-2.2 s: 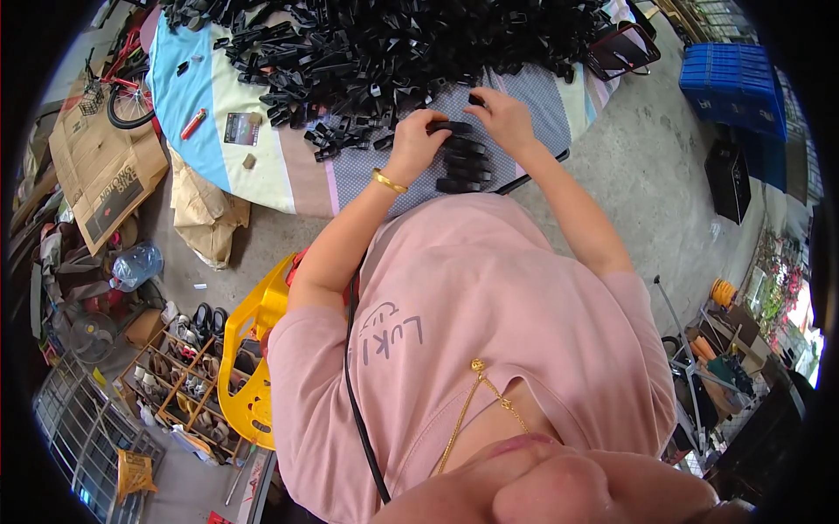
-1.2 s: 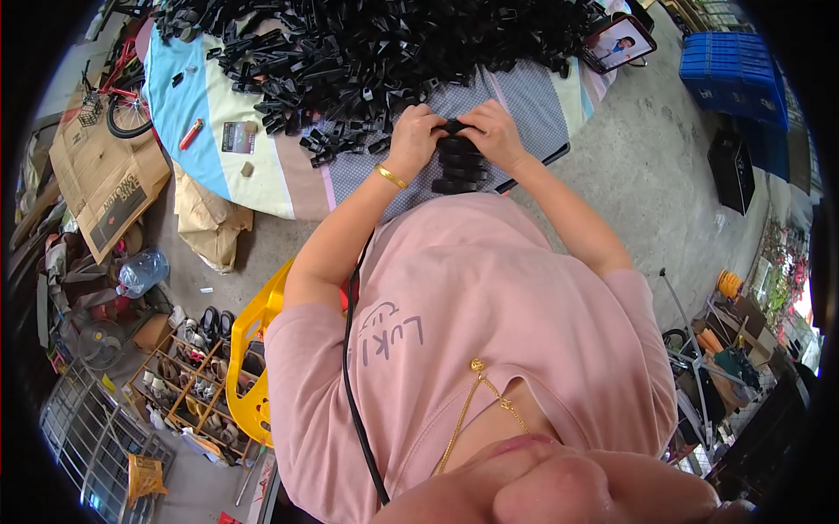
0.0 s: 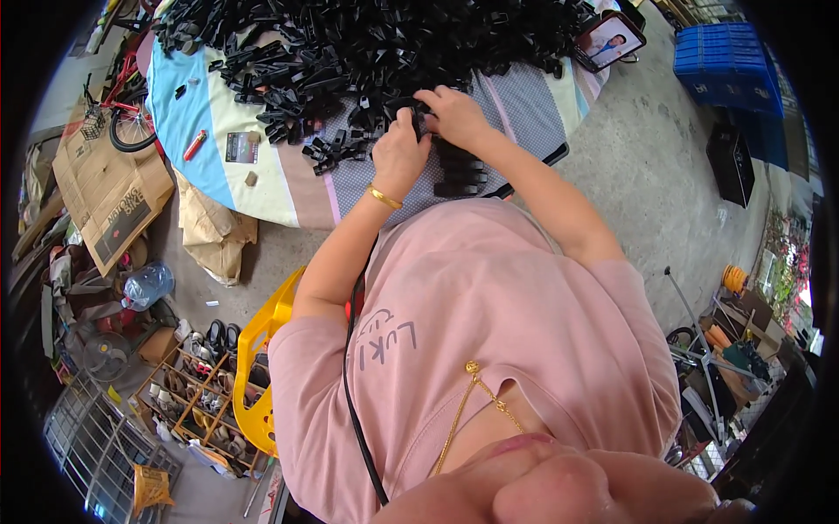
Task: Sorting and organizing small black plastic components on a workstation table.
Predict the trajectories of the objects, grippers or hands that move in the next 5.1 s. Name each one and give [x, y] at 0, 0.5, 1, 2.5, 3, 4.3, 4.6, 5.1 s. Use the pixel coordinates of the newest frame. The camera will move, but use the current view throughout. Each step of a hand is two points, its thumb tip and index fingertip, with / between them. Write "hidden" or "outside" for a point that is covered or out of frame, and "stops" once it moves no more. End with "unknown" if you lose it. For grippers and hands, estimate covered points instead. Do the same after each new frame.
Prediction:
long black plastic clip: [418, 123] [432, 132] [465, 119] [471, 127] [471, 127] [471, 127] [471, 127] hidden
long black plastic clip: hidden hidden hidden [336, 86] [459, 122] [475, 113] [476, 114] [472, 124]
small black plastic cap: [425, 107] [492, 127] [471, 108] hidden hidden hidden hidden hidden
small black plastic cap: hidden hidden hidden [461, 91] [493, 113] [494, 113] [494, 114] hidden
left hand: [428, 137]/[409, 116] [420, 124]/[428, 118] [447, 124]/[446, 114] [342, 89]/[339, 81] [451, 117]/[455, 115] [457, 115]/[458, 110] [457, 115]/[458, 110] [459, 136]/[462, 116]
right hand: [429, 119]/[421, 99] [488, 132]/[485, 120] [472, 116]/[471, 103] [466, 99]/[462, 87] [482, 119]/[498, 111] [495, 119]/[497, 107] [495, 121]/[496, 111] [467, 133]/[466, 112]

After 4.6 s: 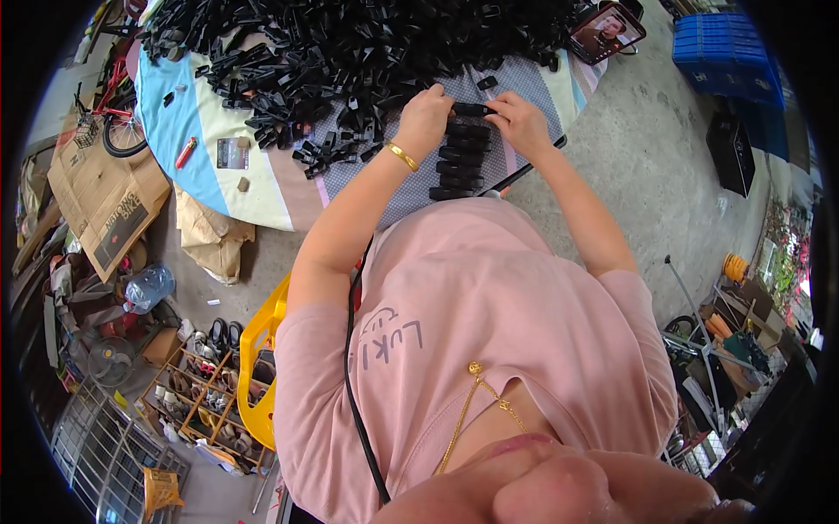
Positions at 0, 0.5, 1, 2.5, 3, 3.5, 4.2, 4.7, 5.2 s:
stack of black plastic clips: [461, 162] [460, 164] [508, 161] hidden hidden hidden hidden hidden hidden
long black plastic clip: hidden hidden hidden [449, 144] [468, 149] [450, 138] [434, 175] stops
long black plastic clip: hidden hidden hidden hidden hidden hidden hidden [368, 96] [433, 132]
small black plastic cap: [486, 83] [486, 83] [486, 83] [487, 115] [471, 137] [460, 136] hidden hidden hidden
small black plastic cap: hidden hidden hidden hidden hidden hidden [418, 90] [470, 100] [449, 130]
left hand: [449, 112]/[450, 106] [452, 134]/[454, 112] [479, 184]/[498, 137] [443, 131]/[440, 104] [447, 145]/[444, 132] [447, 145]/[444, 135] [268, 120]/[270, 102] [342, 107]/[345, 96] [416, 141]/[418, 129]
right hand: [489, 117]/[490, 106] [460, 130]/[459, 109] [502, 169]/[518, 130] [482, 119]/[484, 102] [474, 145]/[472, 131] [470, 145]/[465, 131] [419, 99]/[420, 83] [459, 107]/[460, 92] [455, 138]/[451, 121]

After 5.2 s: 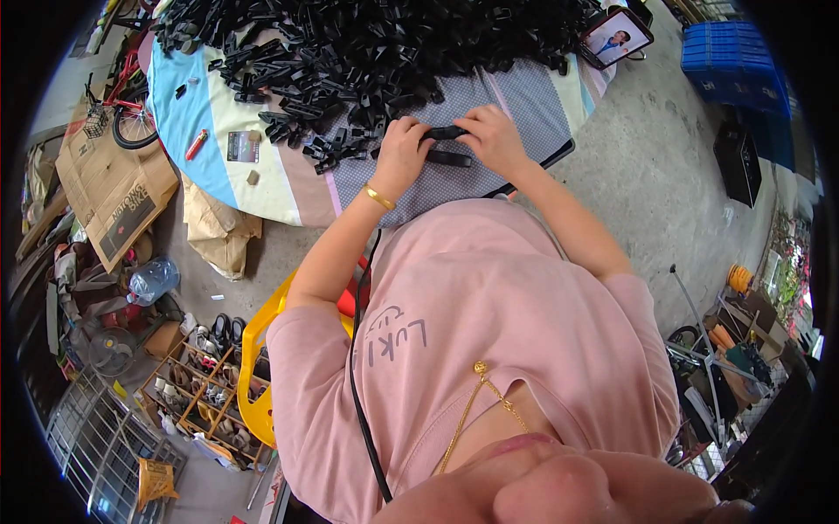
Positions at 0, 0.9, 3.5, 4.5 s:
long black plastic clip: [443, 132] [452, 155] [453, 167] [453, 167]
long black plastic clip: hidden hidden [346, 90] [422, 108]
left hand: [425, 140]/[428, 129] [420, 158]/[422, 144] [344, 96]/[349, 83] [423, 114]/[410, 81]
right hand: [464, 138]/[461, 121] [445, 128]/[449, 111] [429, 102]/[428, 83] [559, 389]/[557, 396]

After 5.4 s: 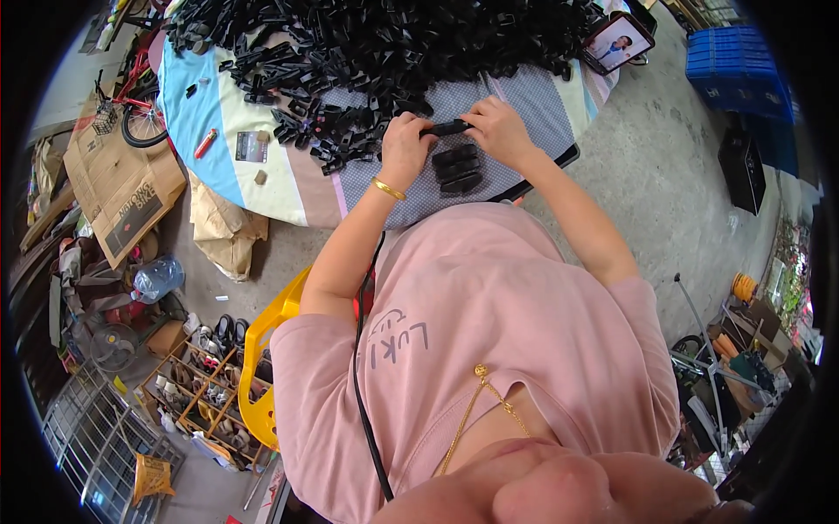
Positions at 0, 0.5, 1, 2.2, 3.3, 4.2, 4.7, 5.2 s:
long black plastic clip: [447, 127] [442, 130] [453, 155] stops
long black plastic clip: hidden hidden [334, 69] [437, 131] [448, 133] [440, 142] [449, 142] [449, 142]
small black plastic cap: hidden hidden hidden [465, 111] [458, 98] [458, 98] [441, 112] [458, 113]
left hand: [432, 137]/[428, 125] [433, 139]/[430, 127] [352, 67]/[334, 66] [431, 137]/[425, 121] [429, 142]/[429, 130] [431, 141]/[431, 127] [327, 74]/[330, 56] [332, 80]/[331, 68]
right hand: [469, 132]/[463, 118] [452, 134]/[448, 122] [413, 107]/[416, 83] [464, 111]/[459, 107] [469, 138]/[464, 125] [457, 138]/[451, 128] [451, 119]/[445, 107] [458, 114]/[455, 105]

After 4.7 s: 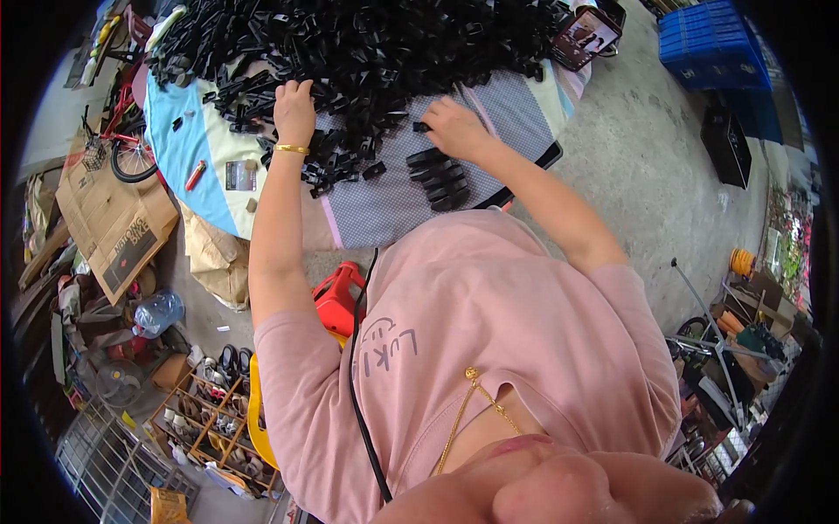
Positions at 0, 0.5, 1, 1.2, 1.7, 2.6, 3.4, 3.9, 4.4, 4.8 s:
long black plastic clip: hidden [317, 98] [381, 100] [427, 121] [431, 137] [435, 137] hidden hidden hidden hidden
stack of black plastic clips: [438, 179] [438, 179] [438, 179] [438, 179] [438, 179] [438, 179] [427, 153] [529, 153] hidden hidden
small black plastic cap: [421, 127] [437, 126] [449, 121] [464, 112] [450, 130] [451, 136] hidden hidden hidden hidden
left hand: [308, 99]/[309, 82] [313, 105]/[311, 94] [391, 102]/[370, 71] [434, 120]/[426, 114] [420, 143]/[414, 127] [420, 143]/[420, 132] [332, 138]/[331, 131] [264, 137]/[256, 134] [241, 103]/[227, 99] [258, 75]/[243, 73]
right hand: [431, 133]/[424, 122] [437, 127]/[434, 119] [445, 129]/[448, 116] [457, 122]/[462, 110] [450, 139]/[448, 126] [455, 144]/[453, 132] [423, 210]/[405, 170] [511, 165]/[516, 140] [561, 142]/[564, 134] [393, 205]/[369, 193]

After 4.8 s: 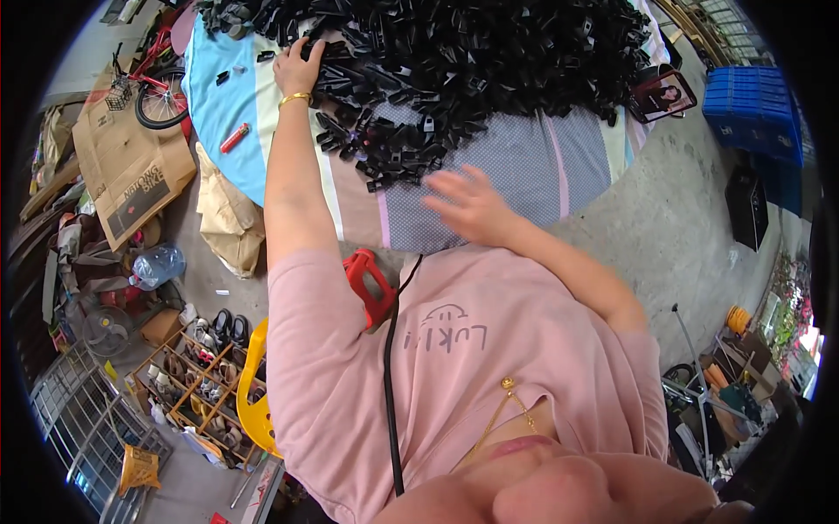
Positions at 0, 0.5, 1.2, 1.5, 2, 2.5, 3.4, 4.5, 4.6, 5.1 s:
small colorful card: hidden hidden [382, 135] [382, 135] [394, 139] hidden hidden [289, 143] stops
small orange piece: hidden hidden [436, 177] [440, 177] [446, 178] [453, 179] [435, 169] [279, 114] stops
long black plastic clip: hidden hidden hidden hidden hidden hidden [526, 197] [464, 217] [466, 220] [501, 190]
bunch of loose black plastic parts: [387, 138] [427, 118] [476, 142] [489, 151] [504, 160] stops
left hand: [322, 46]/[305, 40] [389, 79]/[368, 69] [351, 99]/[323, 91] [442, 119]/[423, 101] [392, 140]/[385, 116] [450, 177]/[443, 176] [439, 170]/[421, 167] [380, 145]/[378, 130] [443, 195]/[437, 178] [493, 197]/[489, 181]
right hand: [451, 216]/[432, 201] [425, 174]/[412, 166] [505, 174]/[504, 151] [504, 170]/[496, 154] [500, 198]/[498, 179] [507, 193]/[508, 179] [517, 202]/[522, 180] [474, 218]/[468, 204] [478, 204]/[473, 188] [527, 145]/[532, 129]

